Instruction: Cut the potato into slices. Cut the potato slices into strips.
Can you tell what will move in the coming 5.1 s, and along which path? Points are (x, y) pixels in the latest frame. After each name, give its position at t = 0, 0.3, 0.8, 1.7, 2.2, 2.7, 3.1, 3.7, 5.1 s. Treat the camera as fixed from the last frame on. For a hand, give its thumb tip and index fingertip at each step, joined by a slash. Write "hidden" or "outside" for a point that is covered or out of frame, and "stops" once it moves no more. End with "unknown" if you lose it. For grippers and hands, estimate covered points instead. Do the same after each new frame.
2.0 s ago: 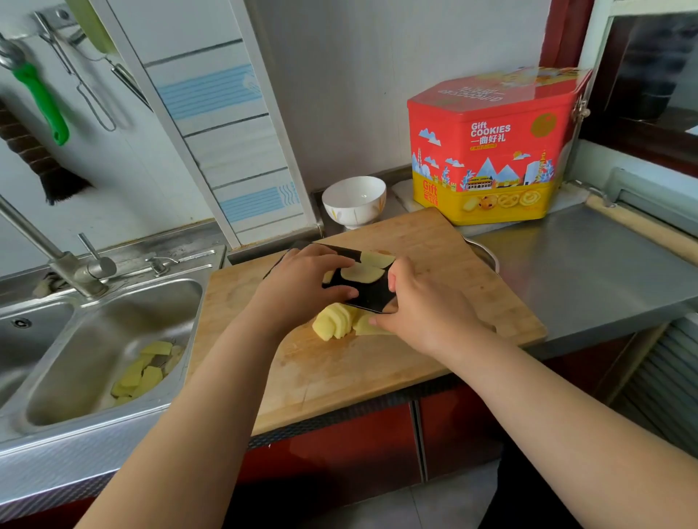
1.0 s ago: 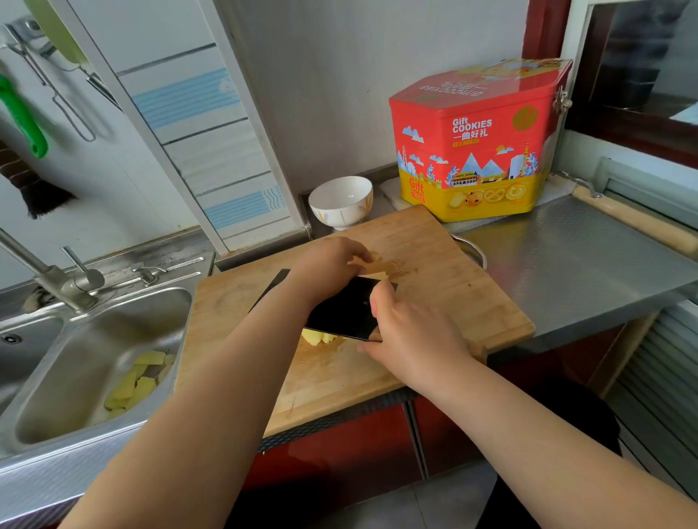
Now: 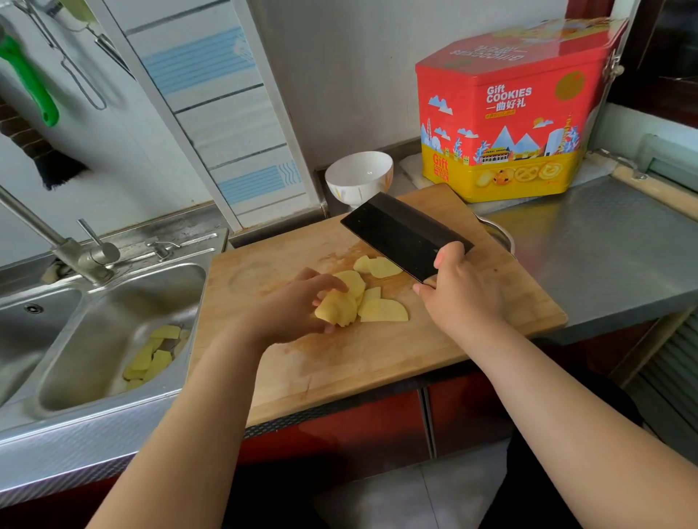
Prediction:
black cleaver with wooden handle: (414, 242) (414, 243) (348, 223) (452, 214) (447, 226) (436, 229) (427, 230) (393, 246) (370, 278)
loose pile of potato slices: (374, 290) (374, 290) (374, 290) (390, 301) (359, 282) (365, 277) (347, 282) (254, 290) (247, 288)
stack of cut potato pieces: (336, 309) (327, 313) (274, 321) (267, 326) (267, 326) (267, 326) (267, 326) (267, 326) (347, 309)
left hand: (336, 327)/(349, 289) (333, 325)/(339, 297) (290, 318)/(274, 308) (404, 311)/(405, 271) (374, 271)/(381, 261) (383, 287)/(385, 266) (358, 294)/(369, 276) (281, 272)/(283, 263) (369, 306)/(339, 275)
right hand: (418, 276)/(444, 255) (417, 275)/(442, 254) (361, 225)/(361, 239) (442, 223)/(458, 212) (440, 233)/(458, 225) (430, 237)/(453, 218) (422, 238)/(449, 216) (391, 252)/(408, 237) (386, 285)/(393, 291)

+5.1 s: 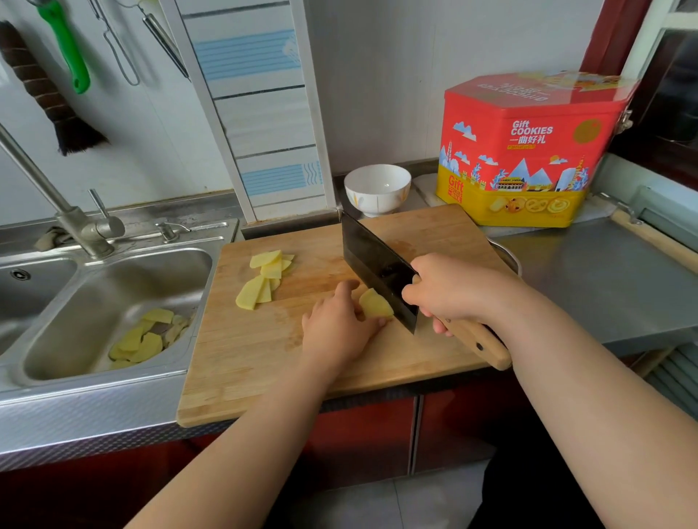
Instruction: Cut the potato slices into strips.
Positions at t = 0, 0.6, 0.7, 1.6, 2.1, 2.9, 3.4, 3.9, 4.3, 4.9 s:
black cleaver with wooden handle: (393, 280) (392, 280) (393, 280) (377, 273) (378, 273) (371, 273) (384, 270) (376, 273) (371, 276) (378, 275)
stack of cut potato pieces: (374, 305) (375, 306) (375, 306) (358, 301) (366, 305) (363, 307) (362, 310) stops
left hand: (382, 309)/(355, 276) (391, 306)/(367, 281) (391, 306)/(369, 283) (374, 307)/(364, 290) (364, 297)/(364, 296) (362, 298)/(362, 296) (362, 299)/(362, 298) (360, 299)/(360, 301) (360, 300)/(359, 300) (357, 302)/(356, 304)
right hand: (408, 288)/(413, 295) (412, 294)/(416, 297) (412, 295)/(409, 288) (396, 290)/(395, 287) (402, 292)/(408, 296) (396, 279)/(405, 296) (404, 285)/(413, 296) (400, 284)/(409, 297) (395, 291)/(401, 297) (399, 289)/(407, 300)

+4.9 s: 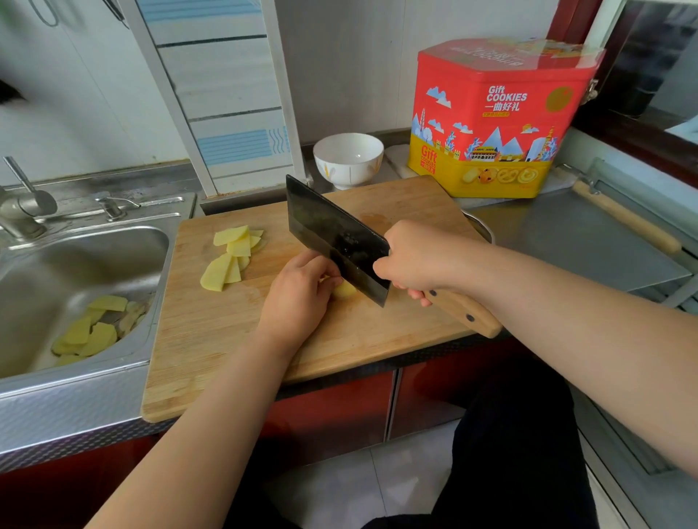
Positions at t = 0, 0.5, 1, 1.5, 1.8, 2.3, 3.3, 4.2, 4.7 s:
black cleaver with wooden handle: (359, 248) (351, 252) (371, 256) (361, 255) (355, 258) (365, 255) (349, 261) (352, 257) (341, 261)
right hand: (381, 262)/(389, 273) (376, 256)/(390, 277) (392, 273)/(399, 280) (388, 270)/(395, 281) (383, 265)/(390, 280) (386, 272)/(396, 280) (377, 275)/(382, 278) (381, 270)/(390, 284) (365, 278)/(373, 278)

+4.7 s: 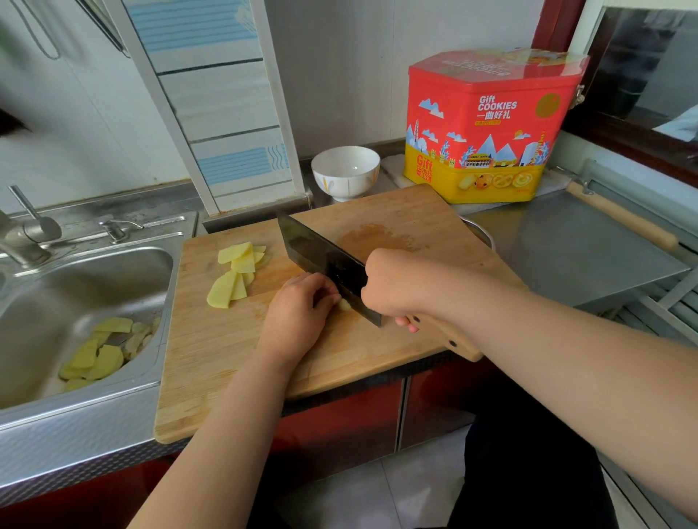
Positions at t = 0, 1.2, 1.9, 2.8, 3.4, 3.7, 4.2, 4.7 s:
black cleaver with wooden handle: (346, 273) (343, 292) (331, 303) (324, 303) (339, 287) (407, 250) (423, 247) (423, 246)
stack of cut potato pieces: (344, 304) (348, 278) hidden (372, 283) (359, 287) (353, 290) (357, 289) (363, 293)
left hand: (336, 295)/(337, 297) (338, 262)/(338, 279) (344, 279)/(343, 285) (321, 260)/(350, 281) (332, 170)/(349, 160) (354, 268)/(343, 232) (367, 308)/(360, 253) (374, 313)/(377, 277)
right hand: (370, 289)/(377, 288) (342, 308)/(362, 289) (336, 325)/(351, 303) (340, 329)/(352, 299) (348, 317)/(361, 293) (415, 257)/(419, 239) (430, 248)/(432, 242) (432, 247)/(431, 234)

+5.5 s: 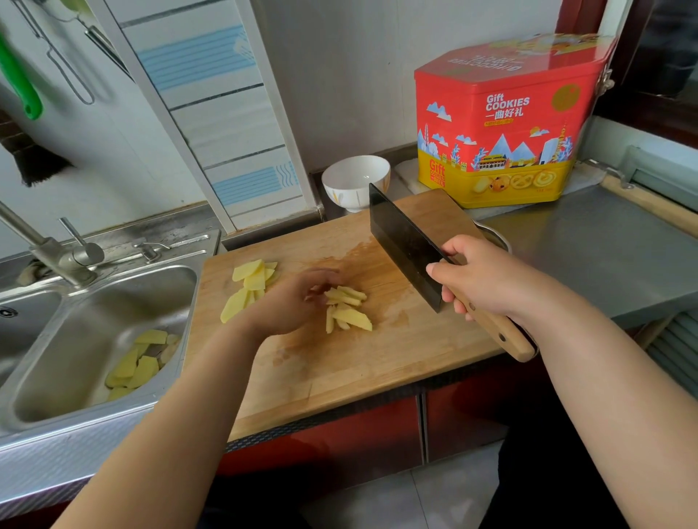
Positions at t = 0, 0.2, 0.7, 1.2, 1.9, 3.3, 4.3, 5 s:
black cleaver with wooden handle: (421, 260) (420, 260) (415, 261) (411, 261) (408, 263) (364, 286) (383, 273) (392, 272)
stack of cut potato pieces: (346, 308) (345, 308) (351, 307) (356, 307) (363, 305) (346, 314) (349, 304) (346, 305)
left hand: (325, 299)/(348, 277) (325, 297)/(349, 280) (343, 288)/(367, 279) (338, 319)/(387, 282) (364, 317)/(381, 284) (362, 321)/(354, 284) (359, 312)/(338, 275) (330, 314)/(331, 293)
right hand: (426, 263)/(430, 246) (426, 263)/(429, 247) (420, 268)/(424, 255) (416, 268)/(419, 258) (411, 269)/(415, 258) (375, 287)/(386, 298) (392, 277)/(402, 295) (403, 270)/(407, 258)

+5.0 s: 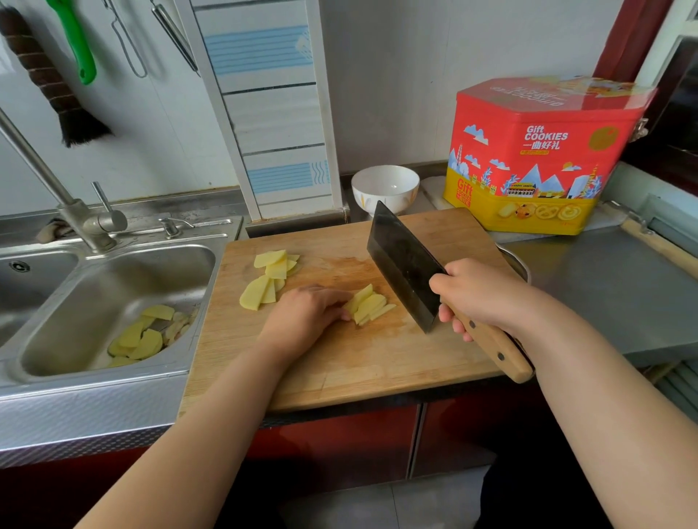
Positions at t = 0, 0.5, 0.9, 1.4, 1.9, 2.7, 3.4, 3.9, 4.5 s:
black cleaver with wooden handle: (418, 279) (397, 282) (406, 270) (397, 281) (396, 270) (396, 275) (383, 284) (393, 271) (378, 287)
stack of cut potato pieces: (368, 305) (365, 306) (368, 308) (366, 305) (371, 305) (367, 309) (366, 314) (369, 311) (360, 318)
left hand: (350, 312)/(352, 291) (345, 298)/(355, 286) (360, 289)/(364, 278) (377, 310)/(362, 278) (380, 312)/(370, 294) (378, 316)/(368, 296) (374, 315)/(368, 306) stops
right hand: (431, 278)/(432, 268) (406, 291)/(410, 284) (424, 281)/(418, 267) (415, 288)/(415, 289) (417, 282)/(415, 283) (420, 290)/(420, 289) (404, 298)/(404, 280) (416, 285)/(413, 281) (399, 299)/(404, 288)

